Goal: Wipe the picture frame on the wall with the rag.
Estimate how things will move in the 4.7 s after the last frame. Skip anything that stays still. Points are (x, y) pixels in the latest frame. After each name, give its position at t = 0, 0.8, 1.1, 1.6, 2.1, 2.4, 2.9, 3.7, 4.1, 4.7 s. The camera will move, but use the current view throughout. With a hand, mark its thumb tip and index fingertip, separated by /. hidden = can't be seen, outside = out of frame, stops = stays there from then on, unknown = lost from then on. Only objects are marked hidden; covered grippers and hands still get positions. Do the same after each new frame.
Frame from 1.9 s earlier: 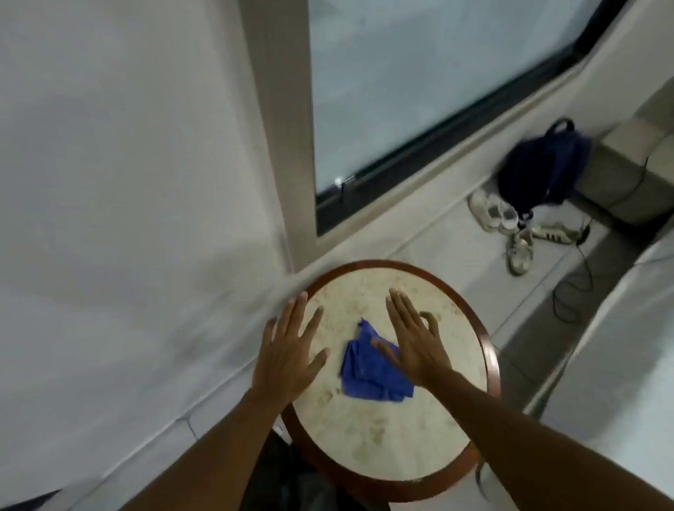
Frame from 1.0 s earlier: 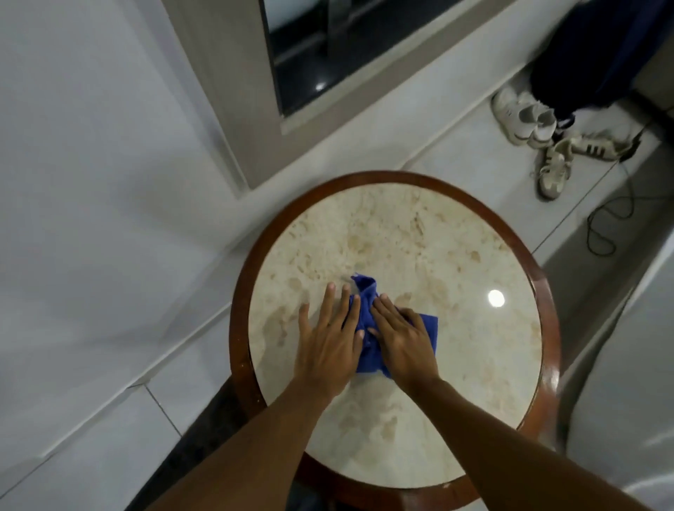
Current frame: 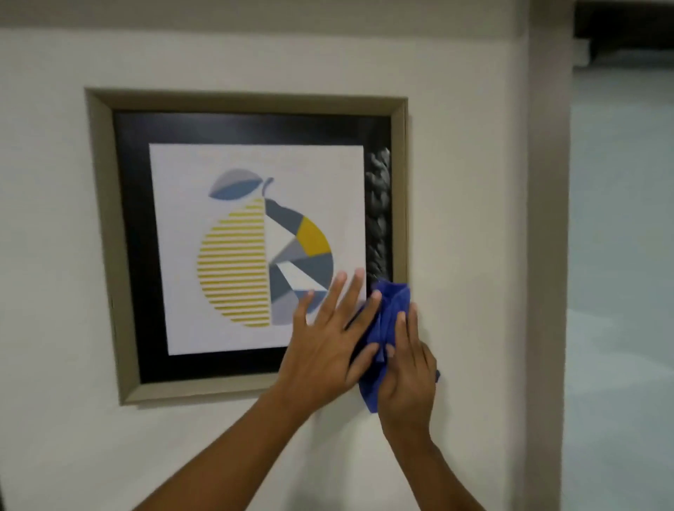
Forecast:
blue cloth rag: (388, 339) (365, 204) (367, 235) (369, 237) (365, 320) (370, 300) (361, 278) (353, 260) (355, 200) (349, 222)
left hand: (370, 330)/(366, 280) (323, 280)/(307, 235) (324, 280)/(308, 236) (323, 284)/(309, 236) (324, 280)/(310, 236) (323, 283)/(310, 237) stops
right hand: (391, 338)/(403, 310) (351, 194)/(381, 162) (351, 232)/(379, 204) (357, 217)/(370, 191) (355, 303)/(379, 270) (355, 269)/(377, 260) (348, 276)/(376, 242) (354, 253)/(374, 217) (349, 198)/(371, 164) (341, 219)/(367, 177)

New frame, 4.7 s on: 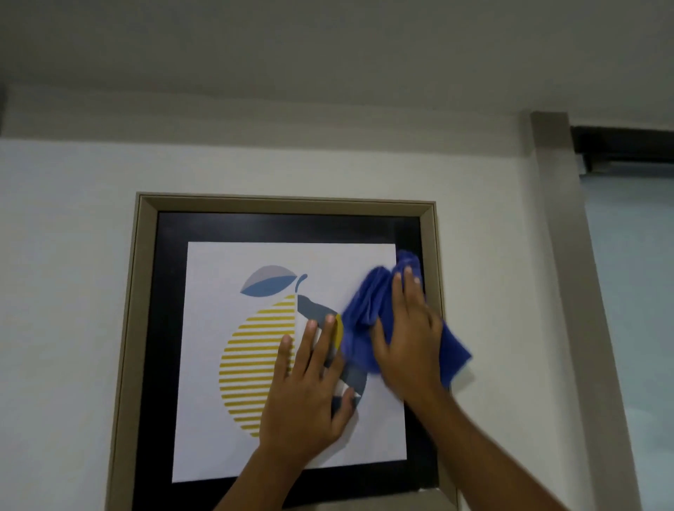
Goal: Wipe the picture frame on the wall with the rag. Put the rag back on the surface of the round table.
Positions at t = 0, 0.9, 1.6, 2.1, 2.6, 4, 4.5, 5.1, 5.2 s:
blue cloth rag: (392, 325) (393, 438) (388, 311) (401, 428) outside (408, 278) (445, 508) outside hidden
left hand: (348, 384)/(341, 332) (351, 386)/(343, 333) (350, 387)/(341, 335) (350, 389)/(342, 335) (350, 388)/(344, 336) (352, 388)/(343, 336) (404, 484)/(401, 403) outside outside
right hand: (374, 315)/(400, 273) (371, 431)/(395, 385) (379, 300)/(387, 267) (378, 437)/(401, 385) outside/(385, 509) (399, 260)/(406, 230) (441, 488)/(423, 444) outside outside

